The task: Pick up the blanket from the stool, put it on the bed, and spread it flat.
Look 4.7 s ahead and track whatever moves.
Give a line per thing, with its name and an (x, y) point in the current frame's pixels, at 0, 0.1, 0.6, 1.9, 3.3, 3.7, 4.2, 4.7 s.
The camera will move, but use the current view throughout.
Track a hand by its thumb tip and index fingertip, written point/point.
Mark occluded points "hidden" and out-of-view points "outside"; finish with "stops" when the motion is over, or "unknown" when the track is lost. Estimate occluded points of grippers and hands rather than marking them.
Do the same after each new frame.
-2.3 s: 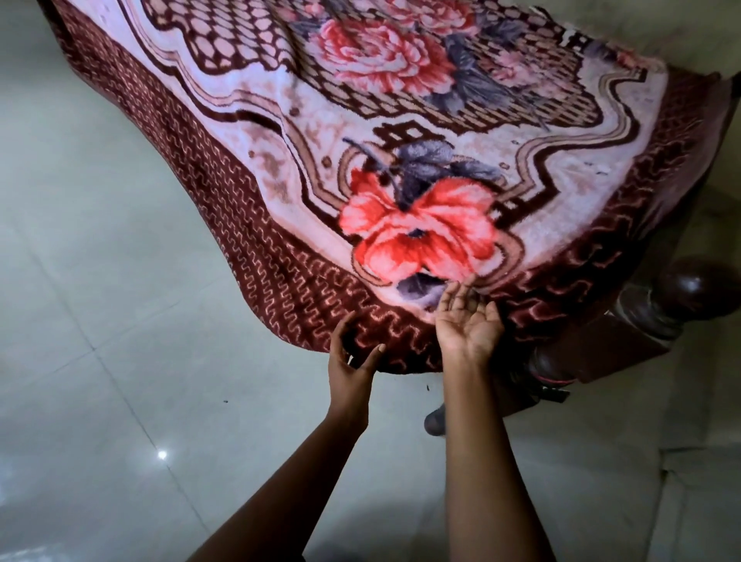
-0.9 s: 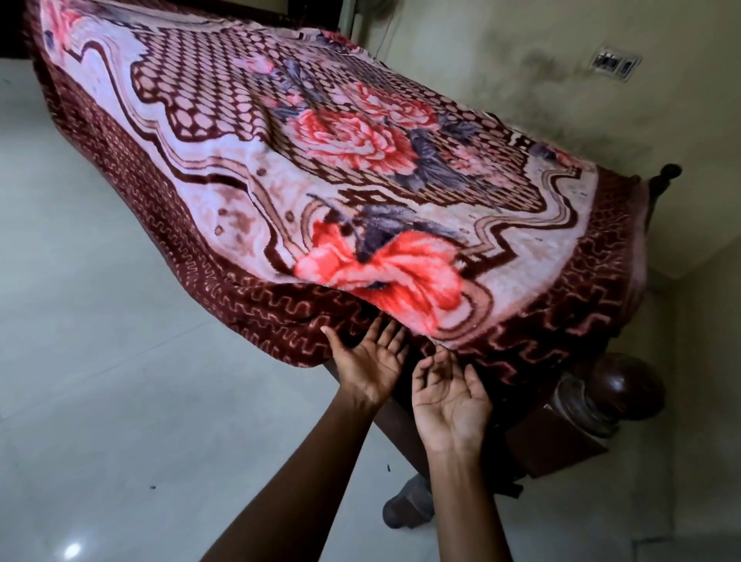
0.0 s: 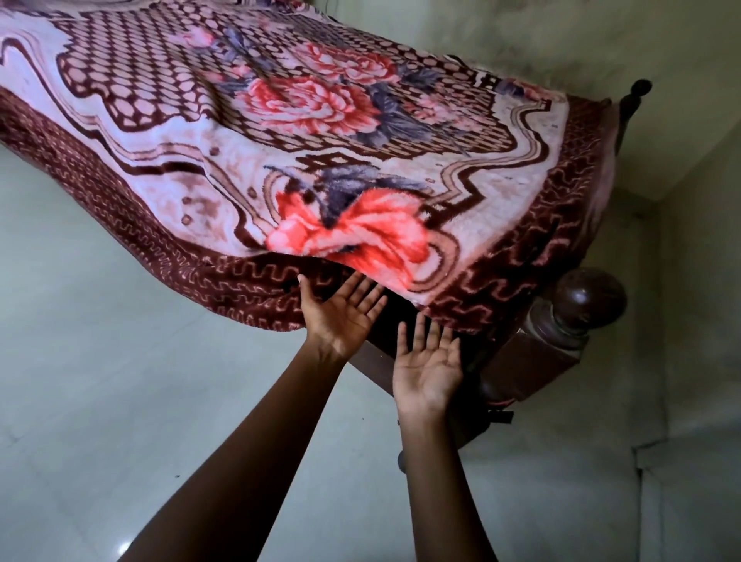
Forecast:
maroon and pink floral blanket: (278, 114) (276, 113) (233, 96) (263, 97) (184, 92) (184, 88) (176, 82) (182, 87)
left hand: (307, 271)/(370, 270) (310, 270)/(371, 267) (250, 336)/(268, 330) (226, 259)/(233, 270) (222, 300)/(228, 297) (208, 284)/(183, 271) (206, 265)/(217, 256) (233, 286)/(223, 279)
right hand: (451, 329)/(442, 306) (453, 313)/(441, 290) (342, 331)/(335, 321) (272, 293)/(267, 294) (226, 285)/(236, 298) (248, 294)/(256, 300) (242, 295)/(247, 297) (271, 259)/(266, 246)

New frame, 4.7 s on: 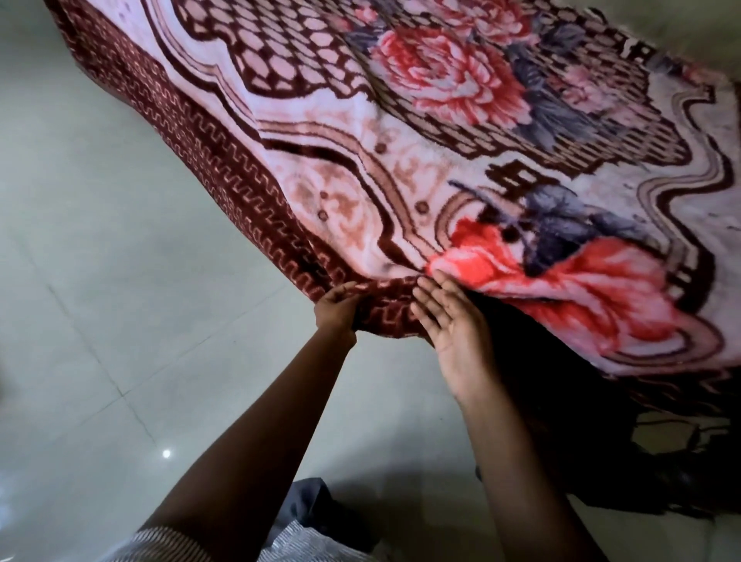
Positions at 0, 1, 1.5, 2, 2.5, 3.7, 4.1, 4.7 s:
maroon and pink floral blanket: (408, 83) (406, 71) (406, 65) (408, 66) (413, 68) (388, 55) (382, 46) (376, 24)
left hand: (369, 296)/(360, 288) (334, 204)/(377, 204) (347, 222)/(387, 219) (356, 192)/(411, 200) (344, 189)/(399, 204) (299, 225)/(319, 225) (242, 217)/(257, 216) (261, 168)/(279, 196)
right hand: (442, 291)/(433, 272) (452, 229)/(450, 217) unknown

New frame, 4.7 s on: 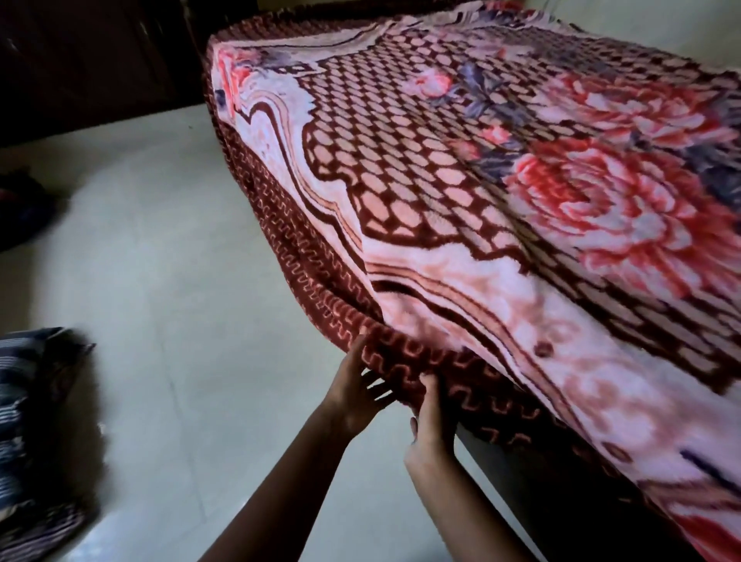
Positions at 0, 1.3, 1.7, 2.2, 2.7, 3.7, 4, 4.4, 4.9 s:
maroon and pink floral blanket: (538, 206) (471, 207) (491, 203) (492, 206) (501, 202) (497, 185) (492, 186) (487, 193) (476, 202)
left hand: (369, 335)/(385, 352) (357, 325)/(344, 306) (401, 340)/(404, 316) (387, 344)/(392, 324) (371, 349)/(373, 322) (351, 270)/(395, 276) (361, 286)/(397, 294) (349, 351)/(355, 352) (301, 401)/(311, 401)
right hand: (421, 375)/(413, 378) (403, 366)/(416, 377) (401, 370)/(415, 361) (424, 399)/(418, 401) (460, 339)/(453, 326) (467, 311)/(472, 291) (464, 315)/(466, 297) (396, 383)/(393, 377) (387, 336)/(395, 352)

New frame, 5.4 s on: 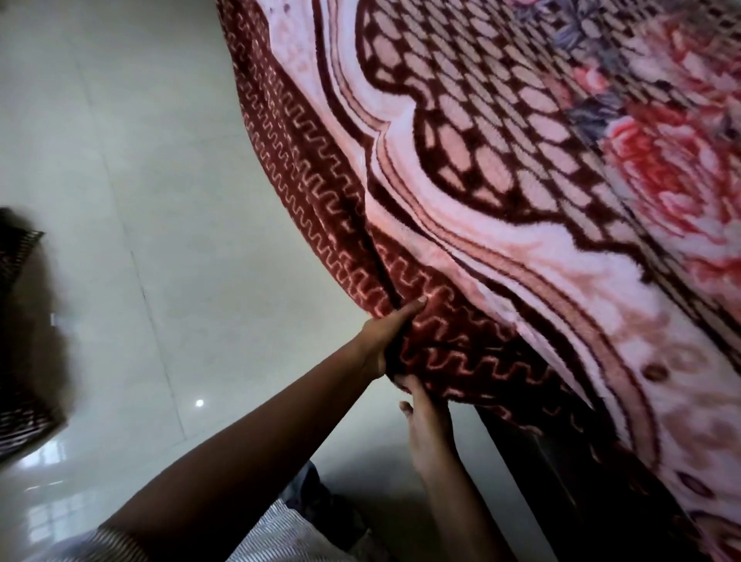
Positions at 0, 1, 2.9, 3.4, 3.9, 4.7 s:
maroon and pink floral blanket: (614, 174) (622, 180) (672, 159) (666, 159) (665, 164) (666, 177)
left hand: (425, 297)/(414, 312) (453, 344)/(430, 286) (427, 249)/(454, 243) (425, 235)/(460, 238) (436, 215)/(488, 236) (467, 237)/(514, 251)
right hand: (399, 372)/(402, 364) (434, 344)/(434, 335) unknown

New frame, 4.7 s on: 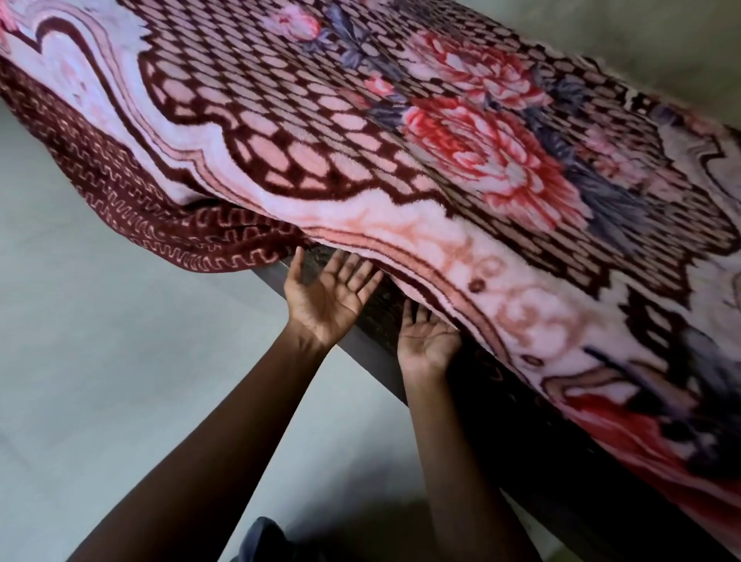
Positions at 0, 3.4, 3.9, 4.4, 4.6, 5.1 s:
maroon and pink floral blanket: (431, 151) (364, 115) (348, 110) (334, 106) (328, 104) (341, 110)
right hand: (453, 305)/(443, 289) (219, 240)/(245, 265) (223, 245)/(243, 267) (221, 234)/(228, 276) (242, 242)/(230, 258) (255, 198)/(253, 188)

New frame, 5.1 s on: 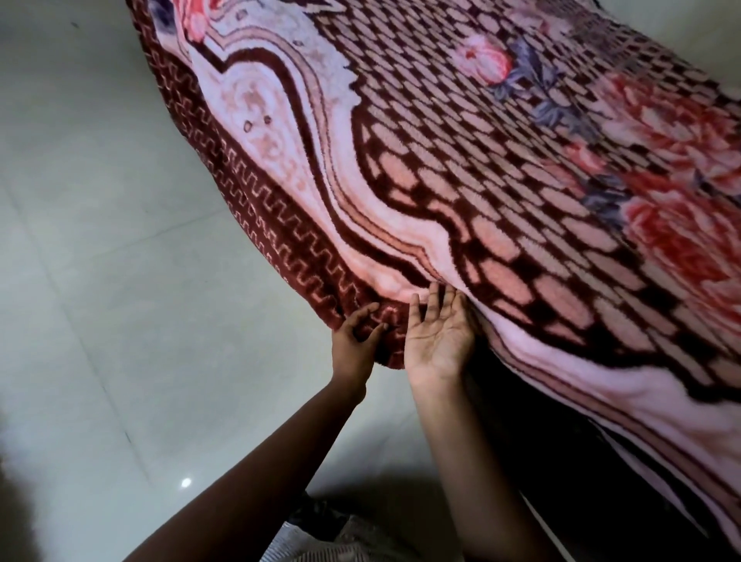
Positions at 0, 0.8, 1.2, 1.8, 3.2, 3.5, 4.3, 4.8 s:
maroon and pink floral blanket: (596, 220) (599, 218) (605, 215) (616, 224) (626, 221) (630, 224) (631, 215) (630, 215)
left hand: (384, 323)/(381, 302) (382, 311)/(378, 277) (385, 273)/(387, 254) (412, 305)/(377, 272) (453, 287)/(441, 260) (437, 277)/(422, 262) (404, 286)/(460, 287) (426, 262)/(486, 272)
right hand: (457, 295)/(449, 277) (491, 288)/(483, 272) (493, 288)/(479, 271) (543, 368)/(539, 346) (568, 364)/(556, 321) (562, 373)/(538, 333) (557, 365)/(532, 334) (557, 369)/(524, 331)

